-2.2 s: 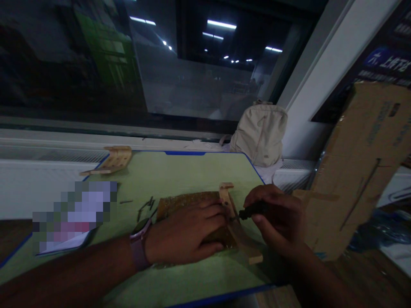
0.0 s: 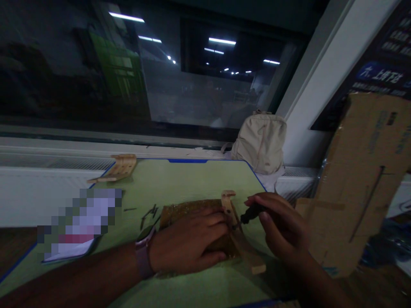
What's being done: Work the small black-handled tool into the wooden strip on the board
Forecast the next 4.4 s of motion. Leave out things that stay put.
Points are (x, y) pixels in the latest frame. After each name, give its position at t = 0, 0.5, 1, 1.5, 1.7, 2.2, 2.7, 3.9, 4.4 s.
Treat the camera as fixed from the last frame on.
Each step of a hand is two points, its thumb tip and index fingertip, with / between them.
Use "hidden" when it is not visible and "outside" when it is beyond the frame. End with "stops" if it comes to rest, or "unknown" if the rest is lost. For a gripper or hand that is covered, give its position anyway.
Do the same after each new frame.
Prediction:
right hand: (258, 211)/(252, 200) (260, 215)/(254, 207) (256, 222)/(247, 207) (262, 234)/(247, 209) (251, 217)/(250, 203) (257, 217)/(255, 211) (251, 216)/(253, 208) (245, 225)/(260, 211) (252, 225)/(264, 214)

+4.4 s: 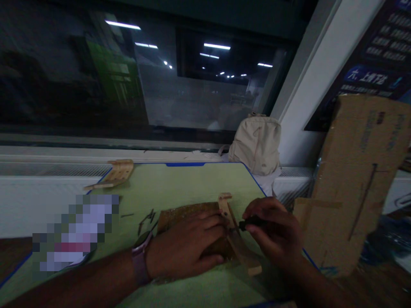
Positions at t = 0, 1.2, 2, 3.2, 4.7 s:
right hand: (248, 226)/(257, 215) (253, 224)/(245, 207) (246, 223)/(252, 213) (254, 225)/(249, 214) (253, 219)/(253, 210)

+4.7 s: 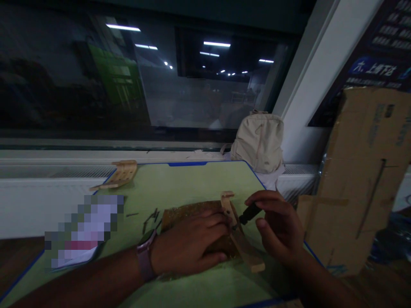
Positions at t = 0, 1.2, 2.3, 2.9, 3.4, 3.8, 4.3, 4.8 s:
right hand: (256, 217)/(255, 207) (253, 215)/(245, 204) (251, 220)/(246, 205) (252, 215)/(247, 202) (254, 217)/(248, 206) (255, 221)/(248, 204) (248, 215)/(258, 206) (265, 218)/(246, 202)

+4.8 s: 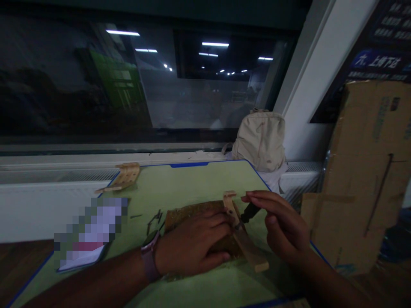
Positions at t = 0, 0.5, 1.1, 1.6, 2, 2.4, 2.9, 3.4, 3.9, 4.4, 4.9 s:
right hand: (267, 216)/(248, 201) (262, 208)/(261, 204) (258, 209)/(252, 202) (261, 214)/(256, 207) (263, 212)/(262, 208) (270, 214)/(258, 205) (261, 217)/(260, 207) (255, 214)/(263, 210) (256, 214)/(261, 209) (259, 211)/(266, 204) (256, 214)/(259, 205)

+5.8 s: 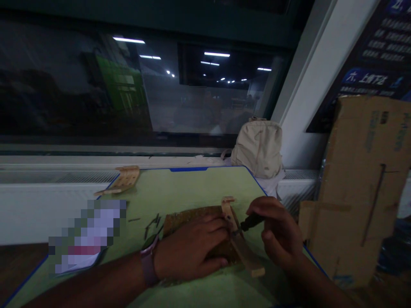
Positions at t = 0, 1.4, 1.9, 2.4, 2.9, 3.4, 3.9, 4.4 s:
right hand: (263, 228)/(254, 213) (253, 218)/(264, 213) (252, 220)/(260, 214) (249, 217)/(257, 212) (252, 214)/(262, 211) (254, 215)/(259, 211) (253, 219)/(258, 212) (255, 218)/(266, 213)

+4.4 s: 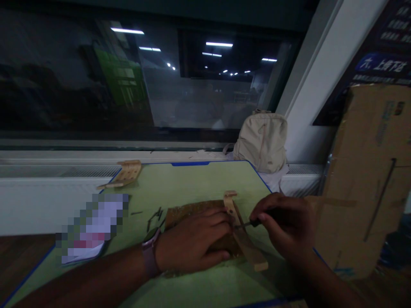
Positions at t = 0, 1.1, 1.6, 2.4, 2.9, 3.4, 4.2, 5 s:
small black-handled screwdriver: (256, 222) (250, 216) (249, 214) (252, 218) (251, 216) (251, 216) (255, 221) (249, 216)
right hand: (258, 213)/(270, 208) (257, 218)/(262, 201) (257, 212)/(255, 202) (256, 215)/(261, 208) (258, 220)/(258, 206) (259, 222)/(262, 211) (254, 217)/(270, 214) (258, 216)/(255, 204)

